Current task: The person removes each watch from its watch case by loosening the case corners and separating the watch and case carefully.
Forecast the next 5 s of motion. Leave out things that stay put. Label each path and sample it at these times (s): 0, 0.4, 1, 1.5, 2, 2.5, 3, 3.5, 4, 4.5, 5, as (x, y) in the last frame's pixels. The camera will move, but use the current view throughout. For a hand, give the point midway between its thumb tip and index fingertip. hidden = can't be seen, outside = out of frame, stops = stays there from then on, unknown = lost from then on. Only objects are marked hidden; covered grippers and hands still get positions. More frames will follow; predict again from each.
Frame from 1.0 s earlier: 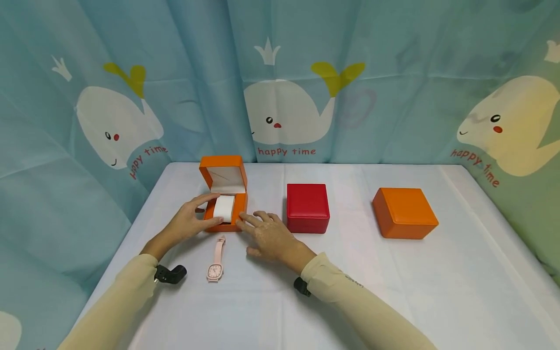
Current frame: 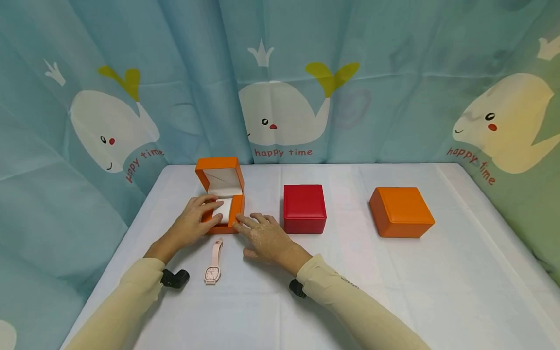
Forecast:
orange watch box: (221, 195) (221, 195) (221, 195) (221, 197) (221, 200) (220, 202) (220, 202) (221, 203) stops
left hand: (221, 210) (218, 204) (197, 152) (207, 163) (208, 170) (207, 174) (207, 176) (206, 179) (205, 183) (204, 188) (204, 191)

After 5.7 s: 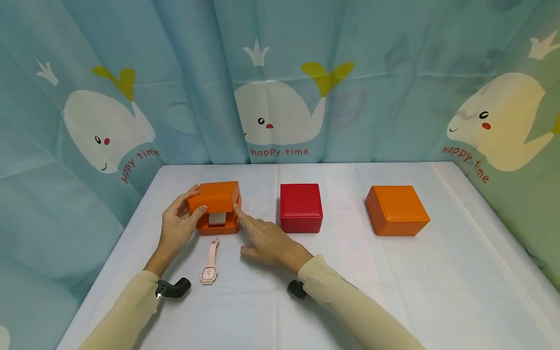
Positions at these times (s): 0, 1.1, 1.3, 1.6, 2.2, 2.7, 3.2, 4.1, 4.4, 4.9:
left hand: (201, 201) (201, 211) (201, 212) (201, 215) (206, 219) (206, 218) (209, 216) (233, 228) (248, 229) (259, 223)
right hand: (237, 228) (239, 232) (239, 233) (240, 234) (242, 235) (244, 238) (257, 245) (283, 243) (293, 232) (316, 215)

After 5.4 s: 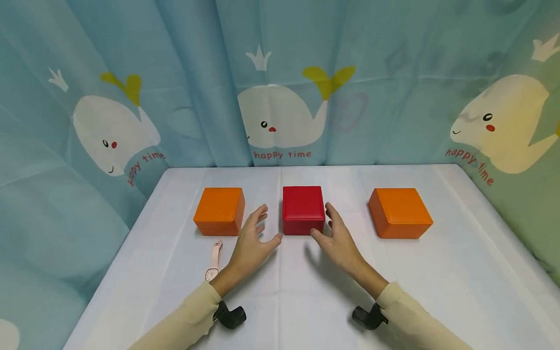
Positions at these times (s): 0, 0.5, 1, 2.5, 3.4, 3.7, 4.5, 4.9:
left hand: (273, 220) (285, 223) (287, 217) (298, 206) (298, 202) (298, 199) (297, 187) (297, 181)

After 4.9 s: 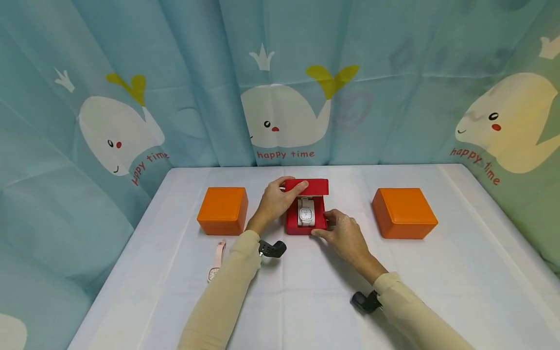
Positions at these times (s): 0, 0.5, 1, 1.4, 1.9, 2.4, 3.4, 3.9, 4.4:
left hand: (301, 181) (299, 175) (298, 169) (293, 170) (293, 187) (290, 202) (294, 211) stops
right hand: (317, 224) (317, 225) (318, 225) (318, 225) (318, 225) (318, 225) (307, 210) stops

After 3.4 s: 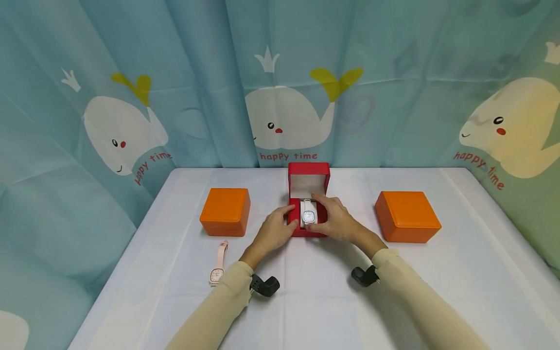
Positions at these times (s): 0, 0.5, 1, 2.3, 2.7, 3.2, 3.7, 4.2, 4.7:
white wristwatch: (308, 216) (308, 215) (307, 214) (302, 219) (300, 231) (299, 239) (301, 245) (302, 249) (302, 251)
white watch cushion: (309, 213) (309, 212) (308, 211) (304, 216) (302, 233) (301, 241) (302, 245) stops
left hand: (296, 213) (296, 212) (296, 213) (299, 219) (298, 234) (296, 245) (297, 248) (297, 249) (295, 244)
right hand: (309, 212) (307, 211) (306, 213) (303, 222) (300, 234) (297, 242) (297, 249) stops

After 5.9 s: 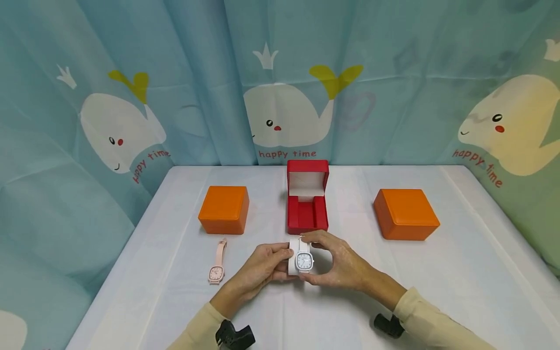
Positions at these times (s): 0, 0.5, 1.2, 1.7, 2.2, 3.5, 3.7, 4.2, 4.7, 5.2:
white wristwatch: (304, 261) (305, 262) (303, 261) (303, 261) (305, 263) (305, 265) (304, 266) (305, 273) (303, 268) (303, 265)
right hand: (301, 260) (301, 263) (300, 261) (300, 261) (301, 262) (299, 247) (299, 250) (303, 256) (308, 255) (307, 251)

